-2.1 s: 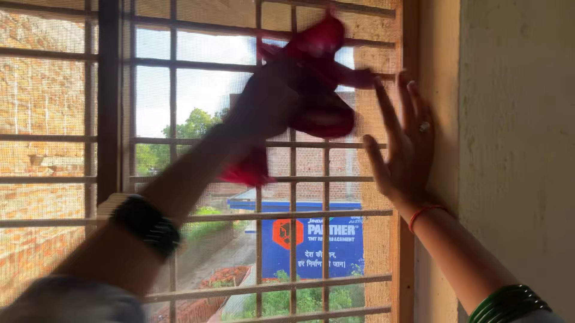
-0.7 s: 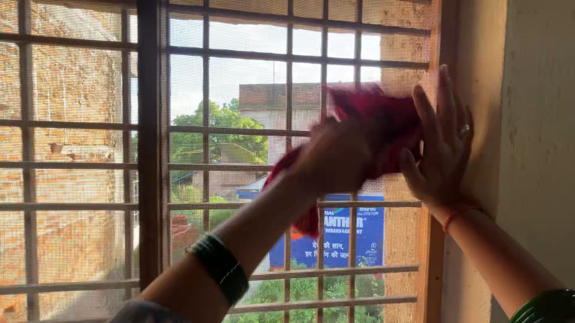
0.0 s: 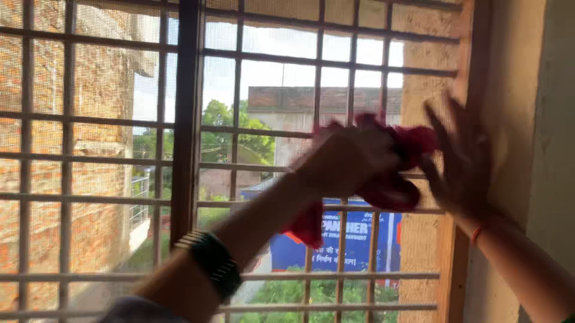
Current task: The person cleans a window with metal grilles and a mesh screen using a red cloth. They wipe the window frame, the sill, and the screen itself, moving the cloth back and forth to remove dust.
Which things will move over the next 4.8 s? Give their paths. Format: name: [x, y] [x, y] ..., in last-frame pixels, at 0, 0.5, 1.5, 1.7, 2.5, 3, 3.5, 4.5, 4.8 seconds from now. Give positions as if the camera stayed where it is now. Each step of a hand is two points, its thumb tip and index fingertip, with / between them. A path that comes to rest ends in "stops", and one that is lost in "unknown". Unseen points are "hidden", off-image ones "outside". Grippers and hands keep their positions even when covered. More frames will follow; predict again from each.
red cloth: [370, 166] [340, 222] outside outside outside outside outside outside outside
left hand: [387, 162]/[402, 153] [346, 237]/[352, 222] outside/[317, 321] outside outside outside outside outside outside
right hand: [414, 153]/[425, 107] [360, 270]/[363, 227] outside outside outside outside outside outside outside

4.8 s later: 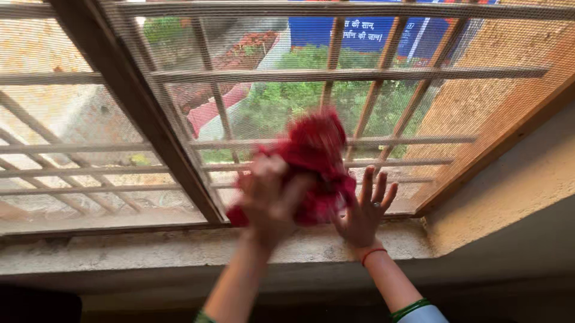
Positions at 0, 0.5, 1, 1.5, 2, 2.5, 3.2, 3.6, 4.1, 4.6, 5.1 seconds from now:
red cloth: [304, 170] [288, 203] [287, 211] [276, 209] [273, 202] [282, 201] [370, 196] [280, 194] [281, 192] [280, 193] [287, 191]
left hand: [305, 188]/[309, 177] [299, 207]/[299, 198] [301, 211]/[304, 200] [283, 201]/[280, 197] [275, 209]/[263, 195] [290, 200]/[283, 187] [360, 204]/[362, 193] [304, 195]/[300, 185] [322, 192]/[304, 187] [322, 198]/[301, 193] [337, 213]/[323, 193]
right hand: [331, 198]/[345, 173] [335, 192]/[347, 167] [328, 197]/[354, 167] [334, 191]/[357, 165] [336, 192]/[364, 167] [337, 192]/[360, 167] [373, 182]/[400, 162] [374, 187]/[395, 164] [380, 194]/[397, 169] stops

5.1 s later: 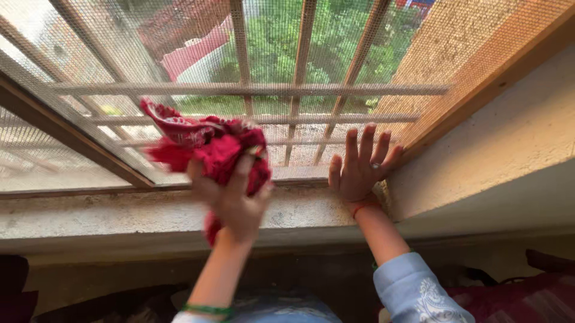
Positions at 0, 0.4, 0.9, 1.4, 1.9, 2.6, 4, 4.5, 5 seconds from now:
red cloth: [216, 154] [210, 153] [250, 156] [280, 150] [319, 151] [176, 141] [297, 146] [317, 149] [318, 146]
left hand: [280, 180]/[260, 157] [246, 178]/[249, 167] [291, 182]/[291, 169] [296, 182]/[273, 160] [326, 181]/[320, 164] [241, 168]/[222, 151] [310, 171]/[311, 156] [323, 174]/[326, 172] [322, 173]/[326, 157]
right hand: [339, 156]/[355, 129] [340, 154]/[358, 128] [344, 154]/[365, 128] [345, 154]/[373, 135] [339, 156]/[361, 132] [341, 156]/[364, 130] [346, 155]/[371, 130] [336, 152]/[362, 125] [335, 155]/[357, 131]

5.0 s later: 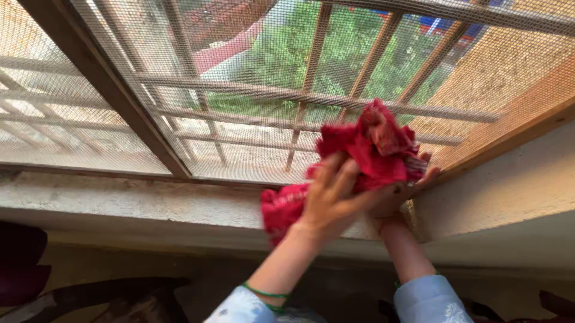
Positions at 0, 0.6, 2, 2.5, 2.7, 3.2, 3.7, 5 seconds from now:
red cloth: [361, 161] [324, 138] [283, 164] [176, 141] [320, 176] [205, 154] [228, 146] [330, 167]
left hand: [361, 188]/[370, 173] [333, 174]/[319, 145] [328, 183]/[321, 172] [231, 165]/[155, 160] [333, 191]/[325, 169] [275, 167]/[244, 154] [255, 172]/[218, 152] [332, 188]/[330, 174]
right hand: [369, 172]/[395, 151] [372, 168]/[401, 145] [376, 171]/[403, 150] [378, 171]/[407, 146] [375, 171]/[404, 146] [378, 173]/[405, 149] [378, 174]/[405, 150] [377, 178]/[413, 153]

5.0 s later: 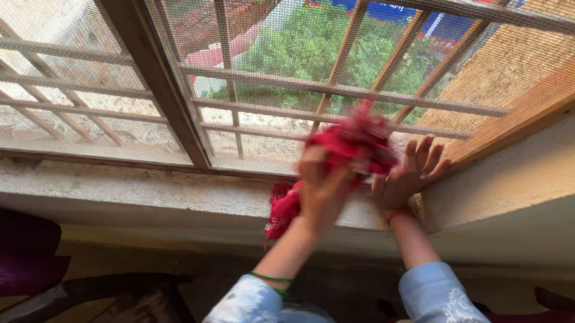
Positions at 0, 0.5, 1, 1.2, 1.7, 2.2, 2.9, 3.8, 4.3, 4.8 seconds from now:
red cloth: [346, 157] [349, 167] [237, 141] [348, 173] [283, 133] [345, 60] [455, 66] [458, 152] [442, 57] [256, 113]
left hand: [347, 177]/[346, 162] [348, 183]/[353, 174] [280, 162]/[232, 151] [349, 187]/[353, 178] [308, 156]/[290, 138] [355, 118]/[361, 93] [438, 120]/[473, 100] [446, 188]/[474, 176] [429, 111]/[459, 100] [273, 138]/[268, 117]
right hand: [388, 169]/[422, 144] [381, 166]/[415, 141] [387, 163]/[415, 140] [382, 164]/[413, 139] [384, 165]/[413, 141] [385, 164]/[409, 141] [396, 165]/[452, 150] [403, 174]/[447, 158] [399, 191]/[471, 163] [380, 186]/[433, 160]

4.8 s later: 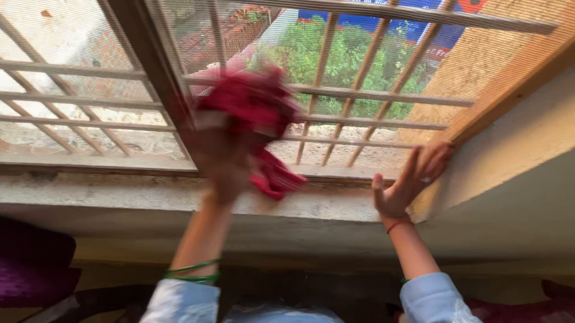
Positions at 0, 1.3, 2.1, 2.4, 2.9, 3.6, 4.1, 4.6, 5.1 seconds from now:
red cloth: [250, 112] [55, 135] outside [6, 159] [10, 157] [42, 162] [25, 161] [20, 162] outside
left hand: [266, 134]/[260, 114] [61, 157]/[37, 136] outside [32, 168]/outside [40, 162]/outside [68, 171]/[35, 163] [55, 168]/[16, 162] [36, 165]/outside [8, 154]/outside
right hand: [368, 176]/[413, 147] [92, 176]/[61, 121] [55, 171]/[3, 139] [65, 171]/[10, 144] [67, 174]/[19, 144] [64, 176]/[20, 153] [64, 176]/[16, 158] [50, 184]/[20, 158] [48, 187]/[17, 160]

